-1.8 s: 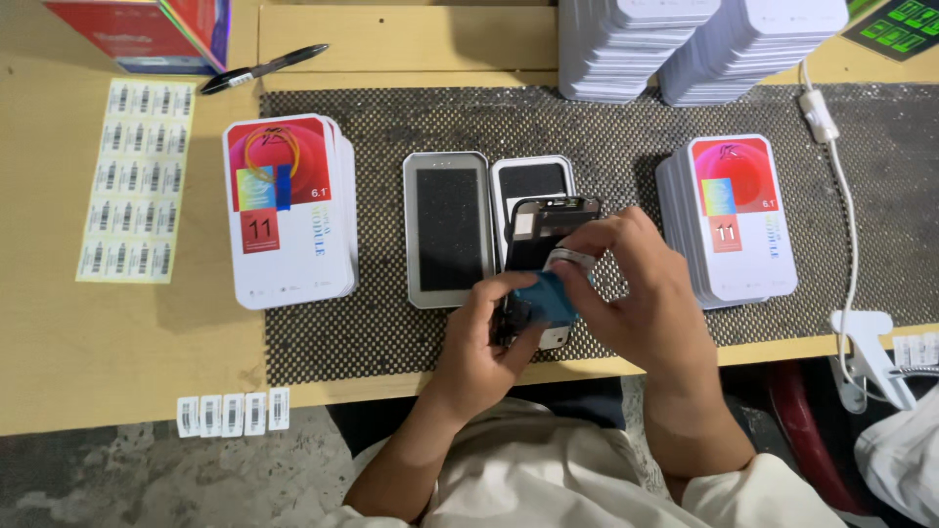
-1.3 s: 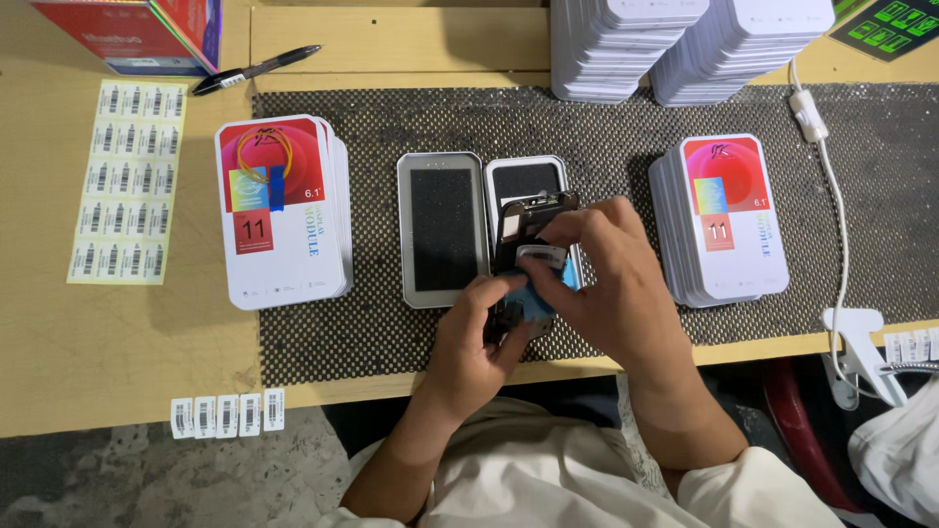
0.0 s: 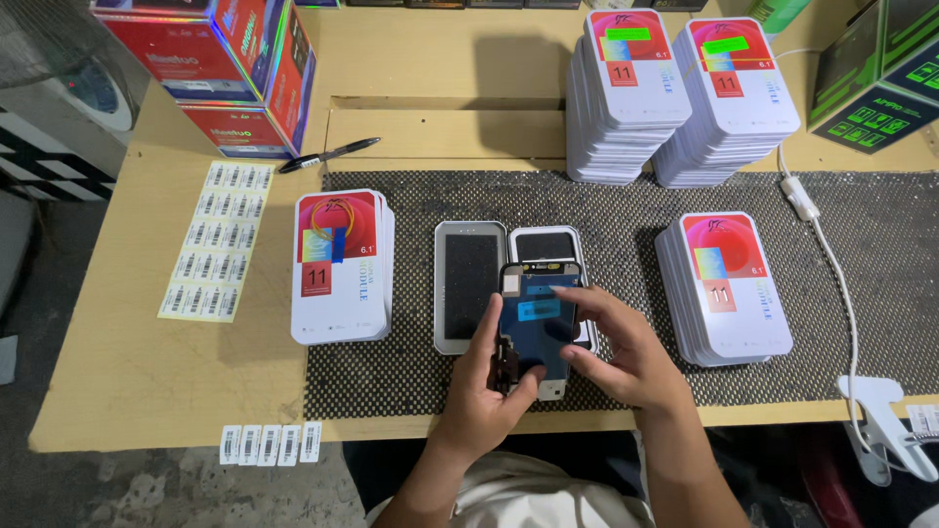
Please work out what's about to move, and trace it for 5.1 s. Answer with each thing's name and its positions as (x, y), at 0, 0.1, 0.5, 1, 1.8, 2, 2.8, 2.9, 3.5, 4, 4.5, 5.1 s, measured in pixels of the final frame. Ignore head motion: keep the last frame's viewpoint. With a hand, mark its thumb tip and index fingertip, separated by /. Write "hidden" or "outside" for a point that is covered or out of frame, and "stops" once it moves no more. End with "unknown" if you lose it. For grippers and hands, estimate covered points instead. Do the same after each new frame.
phone screen with blue backing: (537, 326) (535, 325) (501, 293) (558, 279) (554, 281) (551, 284) (551, 288) (554, 287) hidden hidden hidden hidden
red and white tin case: (502, 282) (502, 282) (502, 282) (502, 282) (502, 282) (502, 282) (529, 283) (533, 282) (545, 288) (567, 287) (754, 258) (722, 272)
red and white tin case with rubber band: (336, 267) (336, 267) (336, 267) (336, 267) (336, 267) (336, 267) (336, 267) (336, 267) (336, 267) (336, 267) (347, 265) (386, 262)
small white barcode sticker: (538, 309) (535, 307) (496, 278) hidden hidden hidden hidden hidden hidden hidden hidden hidden
left hand: (538, 371)/(497, 300) (536, 369)/(483, 294) (512, 349)/(460, 288) (552, 348)/(533, 291) (559, 328)/(540, 280) (557, 334)/(539, 290) (534, 339)/(482, 275) (548, 343)/(500, 285) (561, 365)/(547, 320) (568, 413)/(561, 381) (400, 322)/(343, 279) (441, 330)/(388, 289)
right hand: (566, 351)/(557, 294) (567, 349)/(562, 289) (544, 388)/(543, 323) (600, 336)/(591, 304) (576, 336)/(568, 303) (571, 339)/(563, 306) (563, 348)/(557, 303) (567, 349)/(562, 299) (609, 354)/(576, 306) (537, 343)/(564, 265) (700, 306)/(753, 244) (686, 311)/(704, 271)

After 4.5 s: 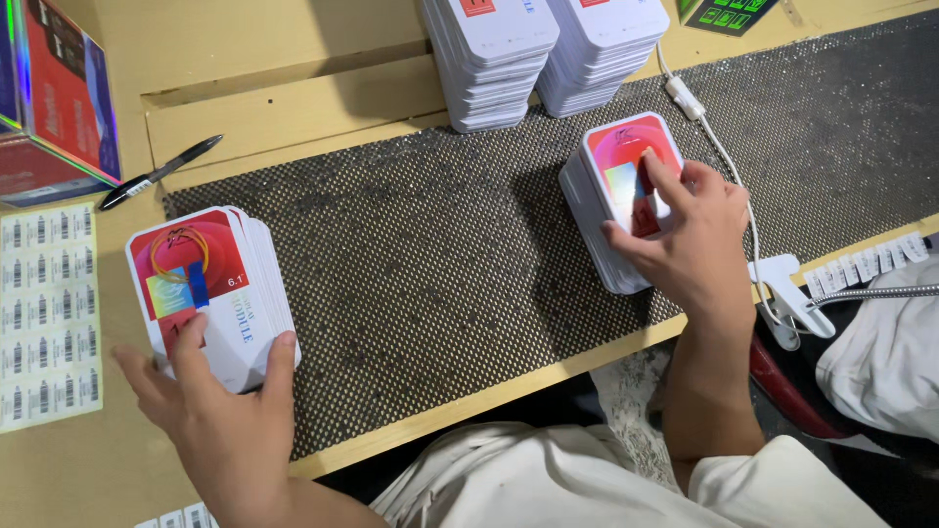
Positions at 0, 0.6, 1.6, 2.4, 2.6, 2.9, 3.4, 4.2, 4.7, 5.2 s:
red and white tin case: (637, 179) (634, 203) stops
red and white tin case with rubber band: (201, 301) (239, 291) (427, 261) (409, 268) stops
phone screen with blue backing: hidden hidden hidden (440, 258) (440, 258) (433, 257) (510, 207) (457, 294) (455, 284) (397, 270)
clear protective film: hidden hidden hidden hidden hidden hidden (527, 200) (465, 290) (458, 293) (434, 433)
left hand: (291, 345)/(200, 319) (332, 346)/(246, 323) (452, 305)/(403, 261) (478, 329)/(447, 279) (478, 328)/(445, 281) (475, 329)/(436, 279) (503, 339)/(443, 273) (472, 366)/(469, 336) (470, 371)/(463, 335) (442, 356)/(442, 331)
right hand: (604, 234)/(641, 157) (587, 249)/(595, 202) (466, 323)/(476, 241) (457, 219)/(460, 191) (449, 201)/(458, 188) (460, 195)/(455, 175) (562, 150)/(566, 121) (464, 214)/(464, 212) (441, 249)/(451, 252) (436, 527)/outside

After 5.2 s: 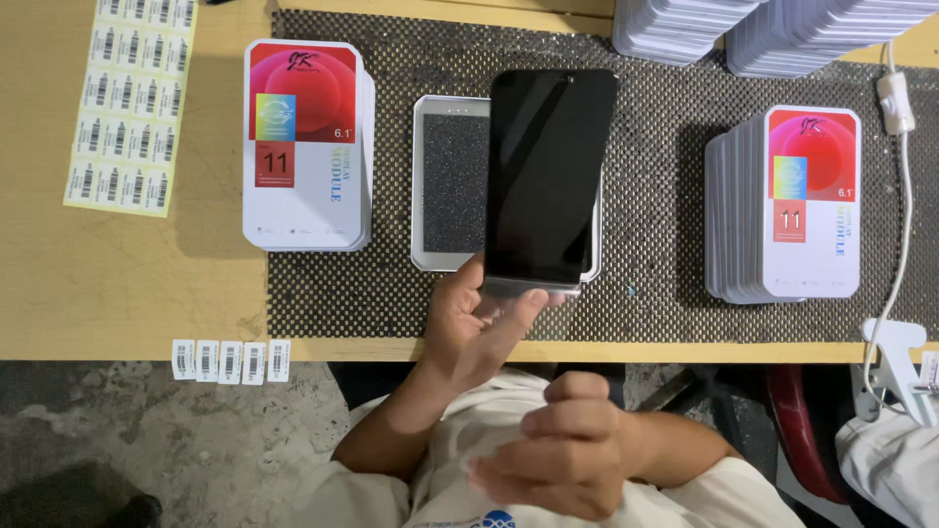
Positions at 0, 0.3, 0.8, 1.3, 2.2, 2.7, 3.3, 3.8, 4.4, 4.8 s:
phone screen with blue backing: (544, 179) (521, 176) (522, 181) (529, 187) (583, 216) (575, 201) (580, 211) (578, 211) (605, 197) (550, 156)
clear protective film: (511, 367) (491, 372) (682, 398) (713, 356) (590, 229) (573, 201) (576, 210) (575, 209) (600, 195) hidden
left hand: (542, 291)/(545, 265) (539, 287)/(510, 287) (538, 287)/(534, 262) (542, 288)/(532, 275) (548, 309)/(553, 283) (549, 308)/(544, 266) (543, 319)/(541, 282) (543, 316)/(545, 280) (560, 298)/(530, 226) (550, 259)/(548, 174)
right hand: (488, 459)/(480, 472) (465, 469)/(454, 482) (696, 428)/(678, 450) (738, 385)/(743, 394) (674, 131)/(696, 139) (587, 321)/(545, 290) (622, 283)/(613, 278) (558, 293)/(554, 290) (578, 275)/(571, 274) (540, 312)/(585, 206)

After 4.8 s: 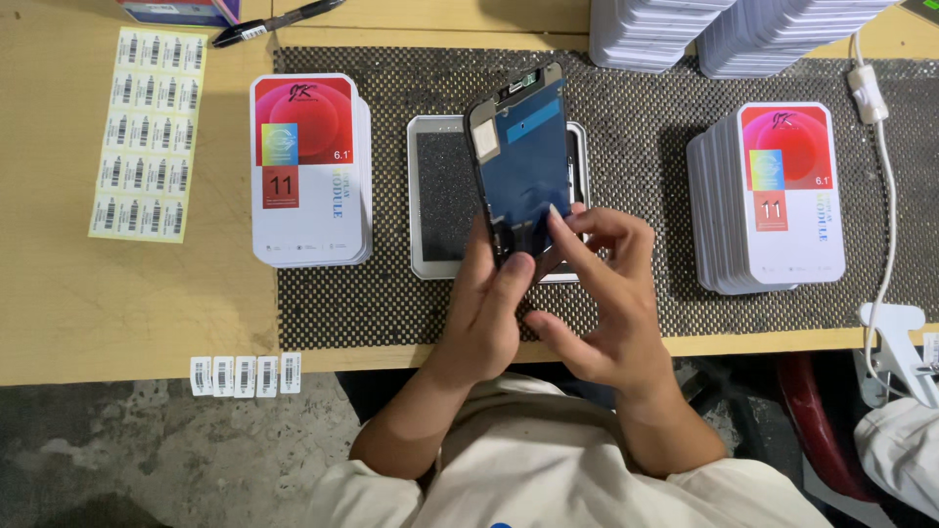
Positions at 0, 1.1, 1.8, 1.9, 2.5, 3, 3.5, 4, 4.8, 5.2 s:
phone screen with blue backing: (522, 164) (563, 218) (564, 218) (564, 218) (567, 217) (563, 220) (570, 225) (583, 225) (593, 224) (595, 225)
left hand: (534, 259)/(530, 182) (528, 256)/(546, 212) (538, 263)/(534, 193) (537, 264)/(534, 194) (536, 278)/(509, 196) (522, 271)/(533, 243) (530, 294)/(525, 284) (532, 301)/(534, 299) (544, 294)/(551, 290) (544, 298)/(550, 294)
right hand: (529, 311)/(564, 209) (569, 264)/(574, 220) (571, 267)/(577, 216) (573, 268)/(579, 217) (576, 271)/(583, 223) (574, 280)/(582, 230) (581, 280)/(590, 230) (589, 290)/(595, 240) (564, 288)/(591, 220) (566, 289)/(592, 225)

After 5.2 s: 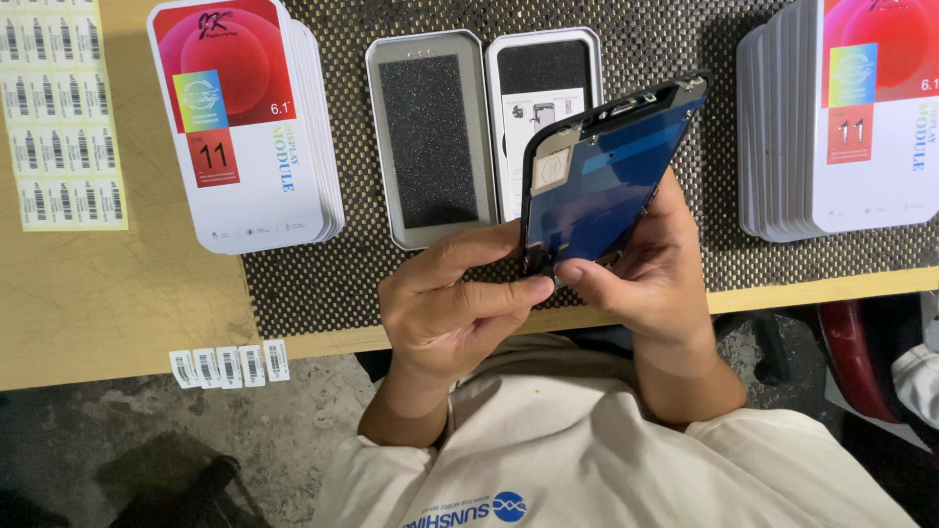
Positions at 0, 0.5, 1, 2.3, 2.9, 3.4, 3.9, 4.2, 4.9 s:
phone screen with blue backing: (602, 183) (605, 187) (597, 181) (561, 179) (555, 182) (558, 184) (560, 182) stops
left hand: (536, 287)/(542, 283) (545, 290)/(548, 289) (536, 288)/(547, 285) (538, 273)/(527, 243) (542, 279)/(533, 253) (543, 279)/(537, 249) (543, 276)/(538, 247) (540, 270)/(536, 246) (521, 250)/(463, 161)
right hand: (567, 265)/(599, 177) (569, 271)/(599, 179) (568, 271)/(600, 160) (599, 273)/(573, 235) (598, 245)/(570, 245) (598, 225)/(573, 244) (592, 222)/(571, 245) (591, 220)/(570, 242) (580, 235)/(633, 158)

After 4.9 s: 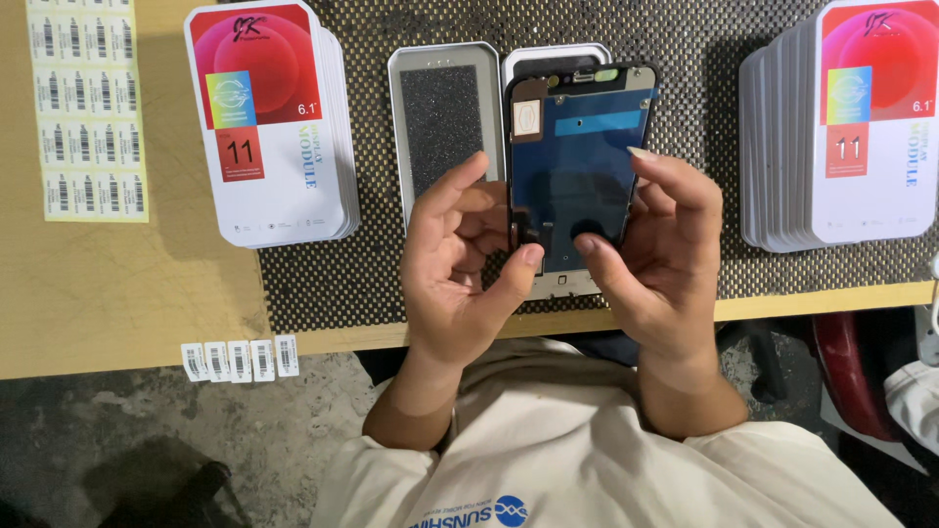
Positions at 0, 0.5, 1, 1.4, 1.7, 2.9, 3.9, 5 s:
phone screen with blue backing: (575, 180) (608, 165) (617, 154) (667, 124) (592, 131) (577, 127) (573, 140) (561, 142)
clear protective film: hidden hidden hidden hidden hidden (577, 127) (573, 140) (561, 142)
left hand: (534, 249)/(482, 164) (551, 254)/(493, 169) (556, 248)/(528, 176) (607, 263)/(605, 225) (556, 252)/(548, 208) (557, 260)/(538, 204) (559, 222)/(535, 155) (557, 234)/(542, 186)
right hand: (590, 237)/(643, 165) (601, 226)/(714, 118) (650, 219)/(645, 148) (654, 220)/(683, 138) (615, 270)/(649, 159) (624, 190)/(633, 124) (588, 225)/(589, 156) (583, 227)/(588, 160)

